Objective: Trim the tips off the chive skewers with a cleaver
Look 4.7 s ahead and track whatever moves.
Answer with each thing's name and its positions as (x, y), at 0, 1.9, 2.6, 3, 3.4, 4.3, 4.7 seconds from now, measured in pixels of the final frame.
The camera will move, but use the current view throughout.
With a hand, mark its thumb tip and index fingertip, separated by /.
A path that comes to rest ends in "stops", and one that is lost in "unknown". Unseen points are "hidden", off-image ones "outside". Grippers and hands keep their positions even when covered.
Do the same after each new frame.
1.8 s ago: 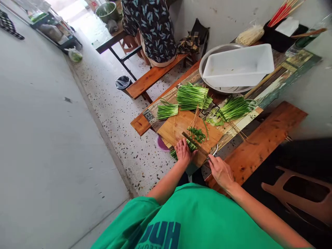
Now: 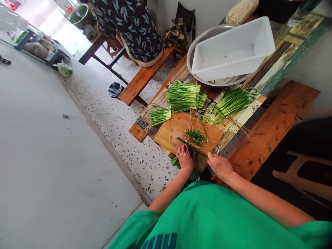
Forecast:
cleaver: (192, 147) (200, 137) (202, 145) (194, 147) (194, 148) (191, 145) (194, 137)
chive skewer: (183, 156) (187, 150) (186, 148) (184, 153) stops
left hand: (193, 152)/(188, 144) (190, 164)/(174, 156) (193, 147)/(181, 139) (191, 152)/(185, 145) (192, 151)/(185, 145) (193, 150)/(186, 143) (195, 152)/(187, 142)
right hand: (209, 159)/(210, 159) (215, 155)/(217, 157) (216, 160)/(219, 161) (211, 164)/(214, 165) (210, 164)/(213, 164) (206, 158)/(208, 157) (208, 154)/(210, 153)

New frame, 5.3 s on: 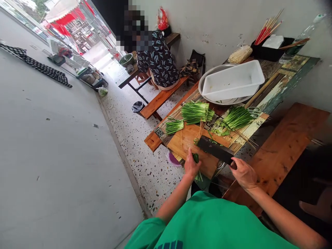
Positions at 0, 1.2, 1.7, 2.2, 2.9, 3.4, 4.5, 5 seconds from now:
cleaver: (215, 150) (212, 138) (216, 140) stops
chive skewer: (197, 168) (188, 154) (209, 152) (277, 107) hidden hidden hidden hidden
bunch of chive skewers: (237, 118) (237, 118) (237, 118) (237, 118) (237, 118) (239, 118) (240, 61) (221, 78)
left hand: (199, 161)/(189, 148) (189, 141)/(189, 145) unknown
right hand: (231, 164)/(231, 159) (214, 148)/(211, 137) (229, 157)/(228, 160) (295, 126)/(290, 125) (239, 136)/(240, 136) (243, 132)/(243, 136) (250, 60)/(249, 67) (225, 83)/(225, 87)

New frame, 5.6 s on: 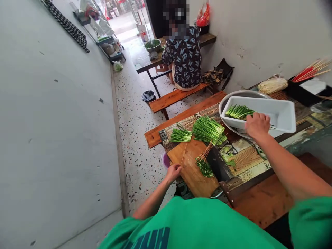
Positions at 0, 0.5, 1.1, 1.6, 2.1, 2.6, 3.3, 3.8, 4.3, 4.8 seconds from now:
cleaver: (218, 167) (218, 166) (230, 171) (200, 160) (195, 166) (194, 166) (193, 159) (197, 156) (204, 155) (201, 159)
chive skewer: (181, 136) (181, 135) (183, 133) (184, 161) (183, 166) (182, 166) (182, 164) (179, 164) (183, 163) (183, 163)
left hand: (181, 166)/(181, 166) (184, 141)/(187, 131) (185, 142)/(189, 127) (191, 167)/(192, 154) (190, 170)/(190, 160) (190, 170)/(189, 160) (190, 167)/(188, 157) (185, 170)/(181, 153) (174, 157)/(175, 164) (178, 170)/(178, 174)
right hand: (245, 121)/(247, 121) (223, 192)/(226, 187) (233, 200)/(235, 199) (207, 175)/(207, 171) (204, 182)/(203, 182) (203, 183)/(203, 182) (200, 172)/(201, 173) (204, 169)/(205, 170) (209, 169)/(211, 171) (207, 173)/(208, 175)

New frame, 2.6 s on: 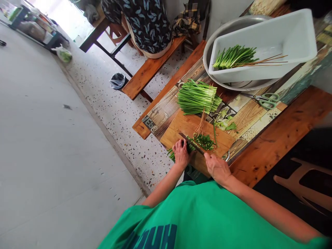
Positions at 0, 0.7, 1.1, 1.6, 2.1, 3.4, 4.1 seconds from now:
cleaver: (193, 144) (190, 138) (194, 133) (201, 129) (198, 135) (191, 144) (188, 138)
left hand: (190, 150)/(186, 140) (189, 147)/(184, 137) (185, 152)/(175, 136) (168, 143)/(172, 150) (177, 155)/(179, 158) (183, 144)/(183, 139) (190, 145)/(183, 136)
right hand: (207, 159)/(207, 158) (201, 149)/(203, 149) (204, 145)/(206, 145) (210, 144)/(212, 144) (208, 149)/(211, 149) (205, 158)/(204, 158) (203, 152)/(201, 152)

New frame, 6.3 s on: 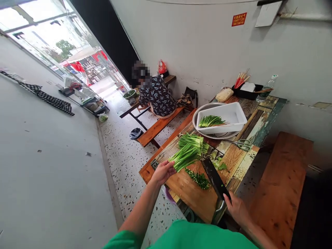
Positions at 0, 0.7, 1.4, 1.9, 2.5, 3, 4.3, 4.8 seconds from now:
cleaver: (214, 177) (214, 176) (223, 169) (213, 174) (198, 182) (193, 174) (189, 177) (188, 175)
chive skewer: (186, 156) (211, 117) hidden hidden hidden hidden hidden hidden
chive skewer: hidden hidden (192, 142) (174, 146) (163, 180) (176, 179) (177, 187) (177, 186)
left hand: (176, 161)/(171, 165) (204, 120)/(202, 123) (197, 152)/(197, 155) (168, 155)/(170, 158) (169, 188)/(172, 191) (187, 182)/(180, 170) (185, 184)/(182, 175) (185, 184)/(181, 176)
right hand: (224, 194)/(225, 199) (227, 191)/(225, 194) (232, 184)/(236, 191) (222, 192)/(225, 196) (207, 195)/(210, 196) (201, 188)/(203, 189) (200, 190)/(201, 192) (197, 187)/(197, 187)

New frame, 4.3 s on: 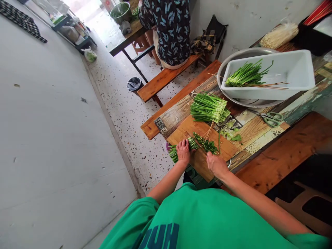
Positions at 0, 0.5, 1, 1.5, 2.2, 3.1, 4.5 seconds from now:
cleaver: (198, 143) (197, 141) (200, 135) (202, 140) (220, 136) (213, 137) (197, 140)
chive skewer: (182, 149) (182, 148) (186, 145) (186, 146) (183, 141) (188, 138) (184, 146)
left hand: (191, 148)/(188, 140) (191, 148)/(188, 140) (194, 145)/(189, 138) (192, 152)/(182, 138) (190, 145)/(182, 131) (191, 149)/(178, 137) (193, 144)/(188, 136)
right hand: (208, 158)/(208, 158) (204, 154)/(204, 154) (209, 148)/(211, 149) (210, 155)/(213, 156) (227, 153)/(229, 156) (220, 152)/(222, 156) (210, 152)/(209, 153)

